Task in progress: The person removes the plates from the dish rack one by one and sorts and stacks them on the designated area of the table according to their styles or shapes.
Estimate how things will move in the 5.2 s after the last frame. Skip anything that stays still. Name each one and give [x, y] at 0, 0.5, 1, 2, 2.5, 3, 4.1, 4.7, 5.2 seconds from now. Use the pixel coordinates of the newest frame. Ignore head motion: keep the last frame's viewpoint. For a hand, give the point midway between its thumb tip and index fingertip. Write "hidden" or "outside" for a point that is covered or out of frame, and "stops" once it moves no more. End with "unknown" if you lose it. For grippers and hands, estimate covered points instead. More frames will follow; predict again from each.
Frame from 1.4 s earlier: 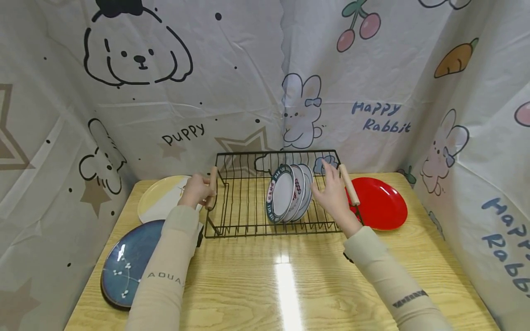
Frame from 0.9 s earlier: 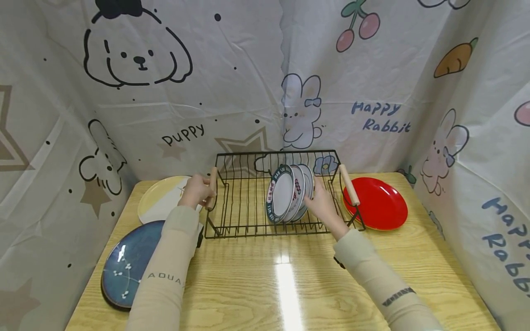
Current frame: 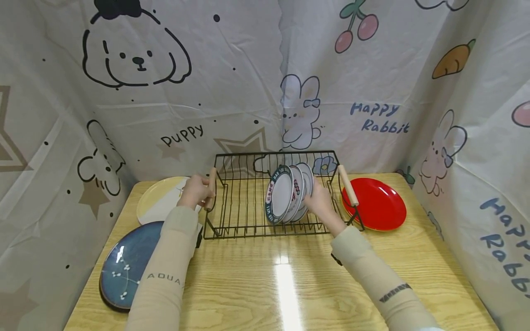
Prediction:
white plate with thin blue rim and black emblem: [306, 188] [309, 179] [331, 168] [413, 192] [420, 228] [427, 263] [414, 267] stops
right hand: [300, 185] [313, 173] [337, 166] [425, 200] unknown

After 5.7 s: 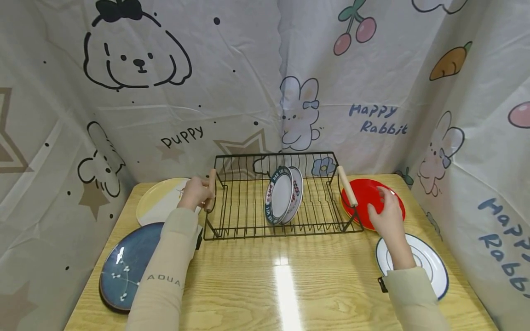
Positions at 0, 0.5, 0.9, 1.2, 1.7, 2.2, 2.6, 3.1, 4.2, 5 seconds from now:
white plate with red Chinese characters: [296, 194] [296, 194] [296, 194] [297, 191] [296, 191] [296, 191] [297, 191] [300, 188] [359, 179] [419, 219]
right hand: [365, 196] [311, 182] [293, 184] [291, 184] [288, 186] [288, 189] [291, 190] [301, 184] [368, 180] [430, 226]

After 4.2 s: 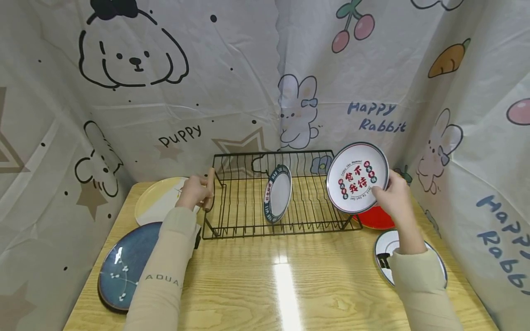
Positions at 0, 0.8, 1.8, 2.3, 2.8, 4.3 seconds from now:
white plate with red Chinese characters: [358, 177] [418, 217] [418, 263] [416, 264] [415, 264] [409, 265]
right hand: [367, 178] [428, 224] [423, 271] [423, 276] [427, 279] [417, 230]

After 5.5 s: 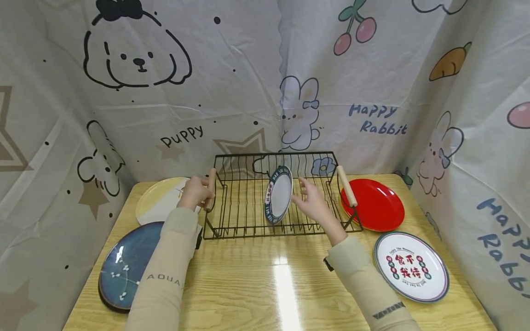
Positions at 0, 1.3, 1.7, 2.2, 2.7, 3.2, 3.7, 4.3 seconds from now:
white plate with dark teal lettered rim: [279, 195] [279, 194] [280, 194] [285, 189] [300, 180] [338, 173] [392, 181] [422, 225]
right hand: [288, 185] [283, 188] [283, 188] [289, 183] [307, 176] [348, 175] [402, 190] [434, 234]

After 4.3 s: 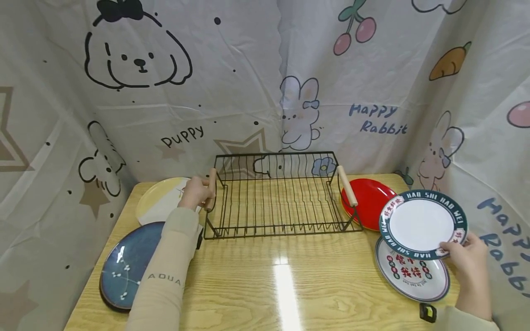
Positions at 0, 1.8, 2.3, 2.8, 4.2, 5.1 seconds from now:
white plate with dark teal lettered rim: [422, 224] [415, 267] stops
left hand: [209, 187] [210, 187] [210, 187] [210, 187] [213, 183] [246, 172]
right hand: [434, 233] [424, 288] [425, 288] [427, 287] [377, 168] [290, 169]

